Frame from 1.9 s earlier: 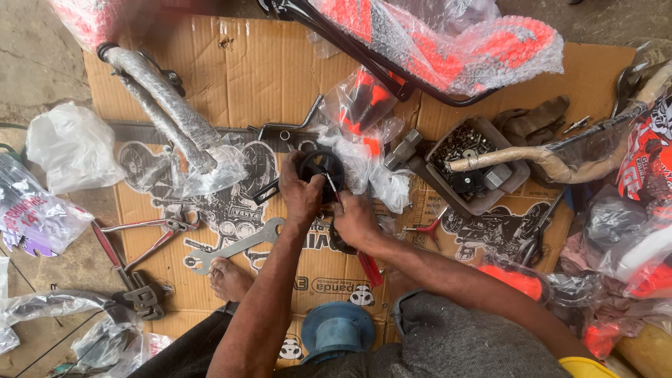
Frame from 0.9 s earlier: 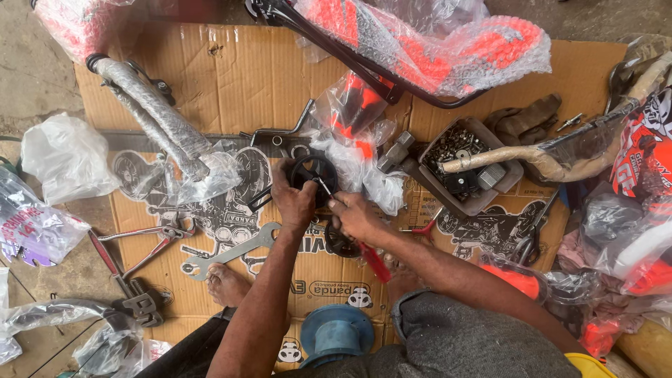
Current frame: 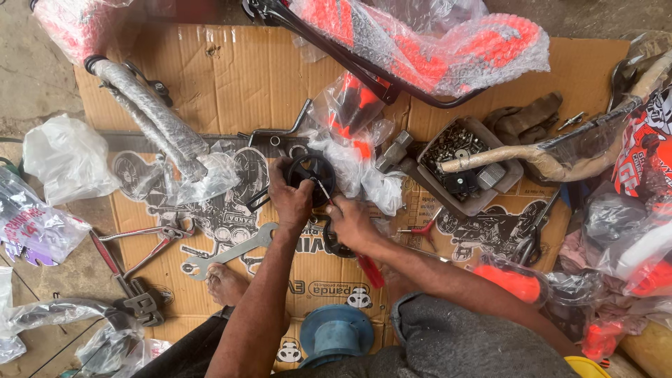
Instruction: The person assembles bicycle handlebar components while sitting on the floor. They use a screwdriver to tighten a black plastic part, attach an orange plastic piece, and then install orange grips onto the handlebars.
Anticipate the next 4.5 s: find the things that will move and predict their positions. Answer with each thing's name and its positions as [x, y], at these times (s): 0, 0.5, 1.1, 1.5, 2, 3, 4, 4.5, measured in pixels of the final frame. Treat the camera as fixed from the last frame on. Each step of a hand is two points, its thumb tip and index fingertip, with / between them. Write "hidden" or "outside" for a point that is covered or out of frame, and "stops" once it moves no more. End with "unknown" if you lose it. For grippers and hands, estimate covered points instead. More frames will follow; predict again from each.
black plastic training wheel: [311, 177] [311, 178] [312, 179] [313, 183] [302, 177] outside outside [0, 372]
red-handled screwdriver: [356, 246] [353, 256] [363, 253] [369, 247] [384, 227] stops
orange plastic hub cap: hidden hidden hidden hidden hidden [214, 305] [62, 347] [110, 294]
left hand: [305, 180]/[290, 160] [306, 181]/[290, 160] [307, 183]/[291, 162] [307, 187]/[288, 168] [297, 164]/[285, 152] outside/[17, 306] outside outside
right hand: [328, 207]/[333, 210] [327, 210]/[329, 218] [330, 214]/[335, 218] [330, 217]/[337, 222] [370, 164]/[350, 142] [271, 351]/[206, 272] outside/[84, 320] [104, 322]/[132, 273]

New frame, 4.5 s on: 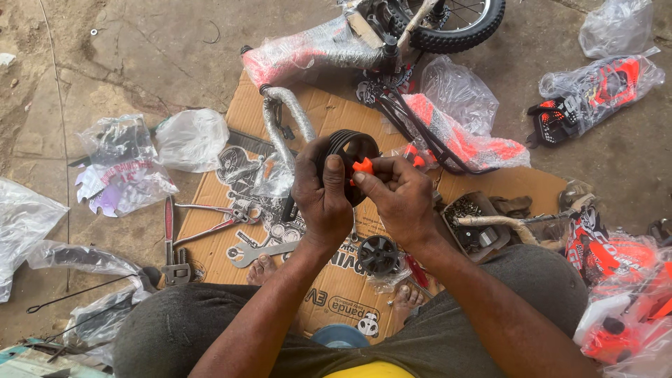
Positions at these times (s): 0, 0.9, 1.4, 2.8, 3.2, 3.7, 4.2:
black plastic training wheel: [350, 165] [353, 168] [366, 177] [425, 201] [496, 219] [464, 208] [464, 208]
orange plastic hub cap: [362, 169] [358, 176] [365, 180] [416, 208] [489, 225] [473, 218] [457, 213]
left hand: [333, 160]/[328, 141] [333, 153]/[332, 140] [348, 158]/[346, 143] [411, 180]/[402, 173] [437, 202]/[427, 190] [453, 226]/[449, 220] [393, 173]/[390, 167]
right hand: [363, 176]/[367, 167] [360, 176]/[367, 161] [368, 190]/[388, 144] [420, 204]/[423, 166] [490, 219]/[500, 203] [453, 230]/[461, 217] [383, 238]/[381, 232]

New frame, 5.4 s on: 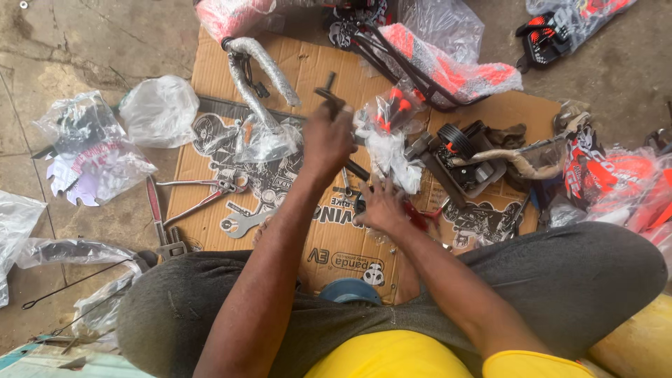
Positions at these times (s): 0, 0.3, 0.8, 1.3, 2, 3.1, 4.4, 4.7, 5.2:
black plastic training wheel: [366, 208] [358, 177] [412, 75] [373, 75] [387, 125] [331, 60] [334, 82] [357, 87] [373, 97]
bent black metal bracket: [334, 103] [354, 97] [363, 121] [350, 113] [362, 140] [335, 151] hidden hidden [340, 167]
left hand: [347, 111]/[346, 109] [360, 117]/[352, 100] [359, 141]/[361, 114] [346, 128]/[348, 106] [353, 157]/[362, 142] [344, 113]/[343, 99] [359, 127]/[338, 106] [380, 132]/[358, 108] [342, 90]/[372, 114]
right hand: [358, 221]/[364, 183] [351, 187]/[355, 142] [443, 72]/[401, 23] [378, 84]/[366, 32] [386, 102]/[375, 90] [342, 181]/[341, 175] [394, 76]/[393, 67] [378, 94]/[382, 82] [391, 84]/[389, 74]

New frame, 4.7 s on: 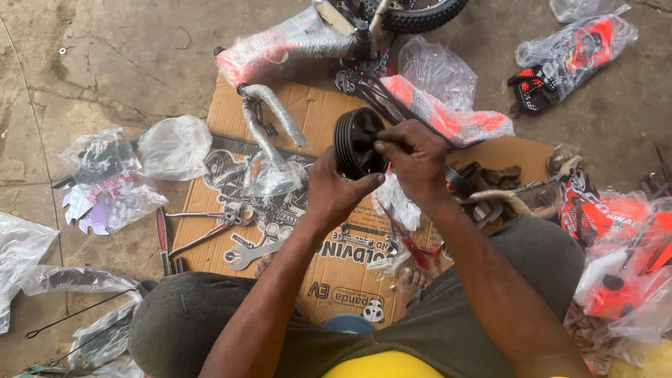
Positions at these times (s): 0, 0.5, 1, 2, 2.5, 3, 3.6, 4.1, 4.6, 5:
black plastic training wheel: [360, 144] [372, 155] [361, 156] [349, 146] [362, 148] [371, 155] [377, 162] [373, 161] [371, 158] [375, 162]
bent black metal bracket: hidden [344, 211] hidden hidden [338, 194] [348, 196] hidden hidden hidden hidden
left hand: [381, 181]/[361, 158] [347, 144]/[374, 164] [338, 140]/[362, 158] [328, 140]/[351, 156] [337, 144]/[352, 140] [354, 141]/[357, 135] [360, 141]/[369, 143] [358, 139]/[365, 148] [356, 139]/[358, 139] [356, 147]/[357, 138]
right hand: [379, 147]/[383, 137] [391, 140]/[389, 132] [381, 155]/[371, 143] [349, 188]/[353, 171] [357, 166]/[357, 156] [417, 131]/[410, 123] [388, 157]/[378, 148] [384, 155]/[377, 147] [383, 155]/[374, 135] [380, 149]/[374, 125]

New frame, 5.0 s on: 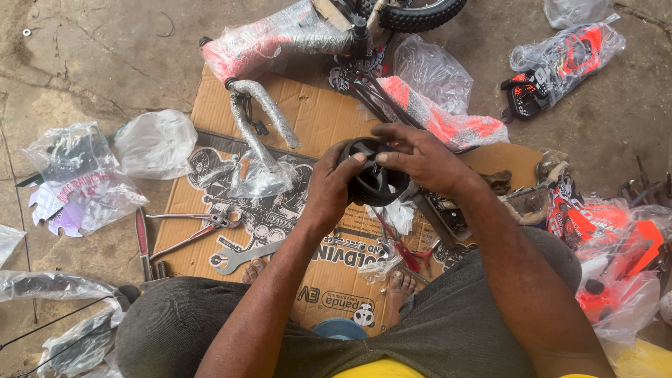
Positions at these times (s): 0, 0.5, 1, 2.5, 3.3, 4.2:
black plastic training wheel: [375, 172] [356, 174] [358, 177] [347, 193] [343, 183] [340, 177]
red-handled screwdriver: [398, 245] [398, 245] [398, 245] [414, 215] [405, 216] [390, 182]
bent black metal bracket: hidden hidden [289, 225] [306, 204] [309, 200] [301, 189]
left hand: [357, 157]/[355, 145] [349, 151]/[338, 150] [349, 182]/[332, 150] [351, 196]/[329, 177] [348, 186]/[330, 174] [342, 176]/[328, 166]
right hand: [380, 159]/[373, 133] [364, 155]/[360, 151] [401, 238]/[401, 232] [386, 207]/[380, 196] [384, 212]/[376, 207] [374, 191]/[370, 183]

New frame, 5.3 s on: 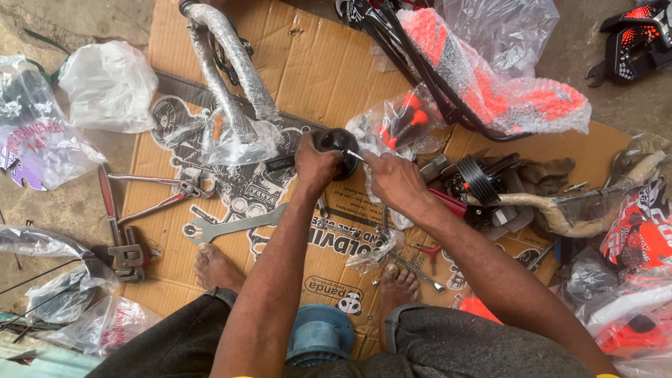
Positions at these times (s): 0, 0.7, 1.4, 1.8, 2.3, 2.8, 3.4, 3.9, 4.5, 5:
red-handled screwdriver: [420, 190] [409, 203] [404, 213] [352, 155] [349, 160] [348, 161] [347, 162] [392, 184] [411, 170] [413, 186]
right hand: [379, 172]/[366, 152] [366, 179]/[360, 154] [369, 189]/[362, 163] [368, 173]/[362, 149] [361, 179]/[358, 158] [355, 176]/[358, 171] [356, 178]/[360, 172] [355, 168]/[350, 172] [351, 161]/[346, 146] [369, 169]/[362, 161]

